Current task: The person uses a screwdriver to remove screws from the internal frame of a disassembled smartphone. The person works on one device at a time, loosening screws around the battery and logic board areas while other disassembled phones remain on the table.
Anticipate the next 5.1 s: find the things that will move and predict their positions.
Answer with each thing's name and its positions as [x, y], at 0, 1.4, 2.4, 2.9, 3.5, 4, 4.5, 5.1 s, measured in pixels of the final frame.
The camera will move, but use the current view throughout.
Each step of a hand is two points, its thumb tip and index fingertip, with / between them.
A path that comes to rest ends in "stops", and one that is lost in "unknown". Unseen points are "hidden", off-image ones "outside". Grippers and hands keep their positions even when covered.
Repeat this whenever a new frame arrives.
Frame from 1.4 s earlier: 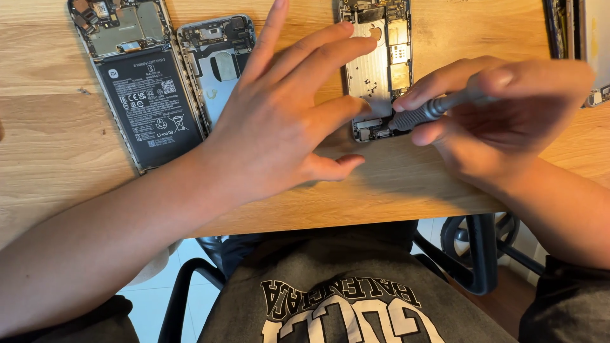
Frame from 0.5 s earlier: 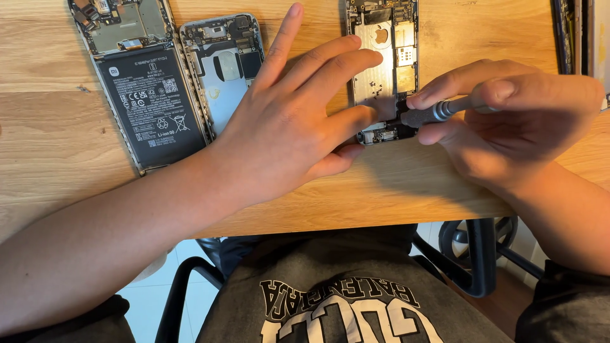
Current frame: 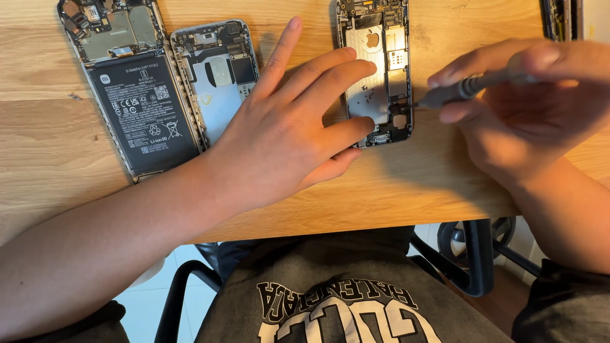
silver precision screwdriver: [467, 89] [441, 87] [440, 99] [441, 106] [442, 109] [450, 88] [408, 84] [447, 76]
left hand: [355, 142]/[353, 132] [355, 138]/[351, 133] [357, 147]/[360, 129] [359, 146]/[359, 128] [348, 155]/[350, 79] [355, 150]/[350, 78] [359, 144]/[337, 91] [363, 123]/[360, 110]
right hand: [451, 88]/[536, 58] [426, 103]/[478, 63] [418, 140]/[483, 92] [469, 143]/[475, 101] [451, 103]/[480, 103] [455, 106]/[521, 60] [414, 78]/[440, 57] [441, 93]/[527, 35]

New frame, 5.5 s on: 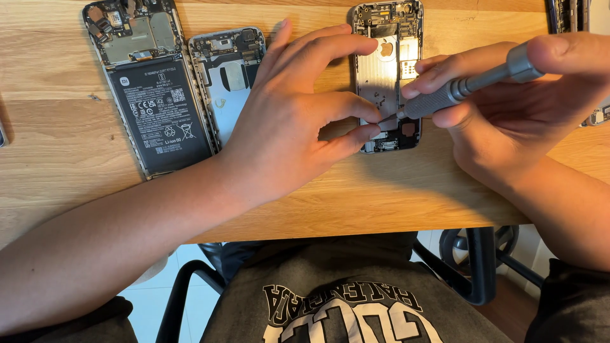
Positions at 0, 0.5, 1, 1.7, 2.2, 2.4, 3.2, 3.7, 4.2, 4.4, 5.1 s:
silver precision screwdriver: [458, 89] [460, 95] [458, 97] [454, 100] [457, 100] [460, 103] [434, 124] [430, 126] [427, 137] [426, 140] [425, 151]
left hand: [378, 128]/[374, 119] [383, 135]/[374, 121] [379, 127]/[372, 120] [381, 126]/[369, 125] [378, 143]/[377, 117] [373, 141]/[373, 118] [358, 143]/[368, 142] [361, 135]/[368, 142] [363, 123]/[358, 142] [371, 124]/[361, 140] [362, 125]/[364, 140]
right hand: [452, 104]/[536, 56] [448, 104]/[542, 65] [446, 107]/[549, 56] [443, 111]/[534, 56] [445, 103]/[535, 61] [447, 111]/[543, 60] [449, 150]/[468, 108] [445, 151]/[463, 116] [422, 157]/[450, 138] [424, 191]/[457, 148] [456, 162]/[437, 163]

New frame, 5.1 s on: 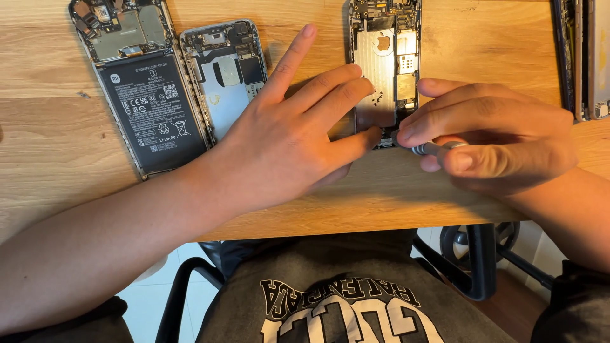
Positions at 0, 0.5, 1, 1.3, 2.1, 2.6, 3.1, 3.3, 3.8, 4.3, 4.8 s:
silver precision screwdriver: [423, 147] [454, 73] [432, 70] [450, 69] [463, 94] [461, 97] [417, 116] [397, 122] [396, 120] [389, 124] [388, 144]
left hand: [360, 121]/[362, 135] [348, 145]/[367, 140] [360, 136]/[367, 134] [373, 142]/[373, 126] [378, 129]/[374, 122] [375, 127]/[374, 124] [356, 149]/[350, 117] [348, 150]/[345, 120] [352, 142]/[346, 118] [352, 145]/[343, 118] [348, 147]/[344, 112]
right hand: [455, 158]/[436, 159] [459, 73]/[526, 44] [420, 71]/[477, 41] [451, 71]/[519, 39] [440, 98]/[545, 45] [439, 101]/[547, 43] [426, 145]/[478, 81] [395, 137]/[423, 108] [394, 133]/[422, 102] [389, 140]/[412, 112] [379, 162]/[413, 156]

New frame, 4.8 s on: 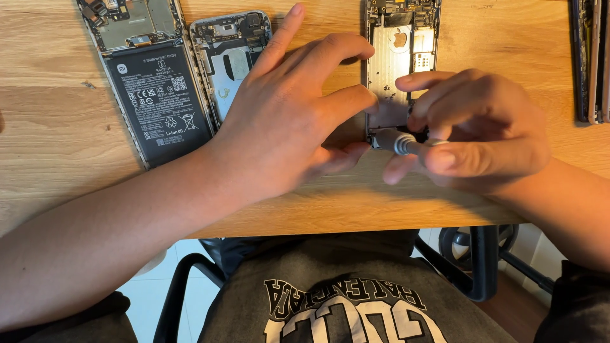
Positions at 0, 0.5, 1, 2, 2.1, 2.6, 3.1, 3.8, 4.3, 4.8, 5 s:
silver precision screwdriver: [404, 143] [411, 140] [407, 143] [463, 73] [457, 72] [473, 62] [467, 67] [513, 51] [461, 108] [421, 131] [419, 131]
left hand: [360, 145]/[359, 109] [359, 141]/[357, 115] [353, 147]/[357, 111] [367, 136]/[373, 131] [367, 131]/[371, 130] [369, 136]/[368, 138] [379, 143]/[386, 135] [401, 106]/[384, 102] [404, 199]/[402, 153] [359, 169]/[386, 141] [369, 166]/[383, 138]
right hand: [393, 161]/[432, 156] [382, 167]/[450, 143] [425, 158]/[419, 151] [464, 81]/[535, 31] [445, 77]/[510, 36] [453, 79]/[551, 25] [448, 83]/[541, 31] [487, 70]/[501, 36] [462, 126]/[566, 57] [443, 165]/[454, 123] [437, 161]/[450, 126]

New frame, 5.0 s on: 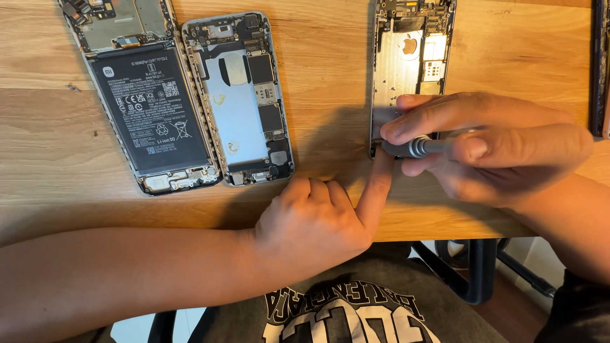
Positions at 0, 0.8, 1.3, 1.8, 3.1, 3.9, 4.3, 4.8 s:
silver precision screwdriver: [420, 146] [418, 145] [440, 114] [513, 93] [511, 117] [512, 118] [511, 119] [571, 80]
left hand: [365, 178]/[382, 148] [353, 188]/[389, 151] [385, 191]/[389, 147] [392, 177]/[383, 166] [397, 164]/[392, 166] [397, 164]/[395, 162] [397, 163]/[394, 166] [381, 152]/[373, 157]
right hand: [438, 176]/[455, 146] [401, 200]/[456, 143] [444, 141]/[485, 86] [468, 125]/[580, 38] [493, 145]/outside [496, 148]/outside [493, 148]/outside [541, 117]/outside

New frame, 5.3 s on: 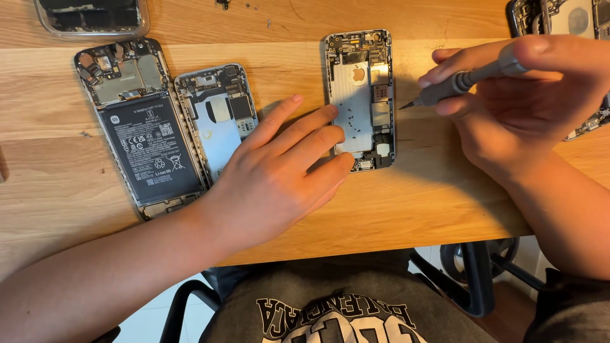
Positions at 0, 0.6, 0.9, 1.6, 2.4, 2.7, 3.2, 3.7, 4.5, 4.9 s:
silver precision screwdriver: [462, 82] [438, 102] [435, 104] [429, 105] [423, 122] [429, 125] [439, 105] [401, 109] [405, 141] [405, 146]
left hand: [341, 163]/[335, 165] [336, 159]/[333, 161] [335, 158]/[333, 161] [338, 154]/[332, 160] [336, 152]/[332, 162] [333, 151]/[331, 162] [335, 156]/[333, 161] [336, 152]/[326, 164] [344, 153]/[332, 157] [347, 153]/[330, 162]
right hand: [446, 85]/[527, 54] [436, 120]/[479, 76] [437, 119]/[474, 80] [436, 122]/[466, 82] [423, 149]/[470, 114] [430, 119]/[467, 105] [441, 100]/[487, 76] [407, 114]/[431, 81] [411, 154]/[461, 114] [410, 166]/[409, 136]

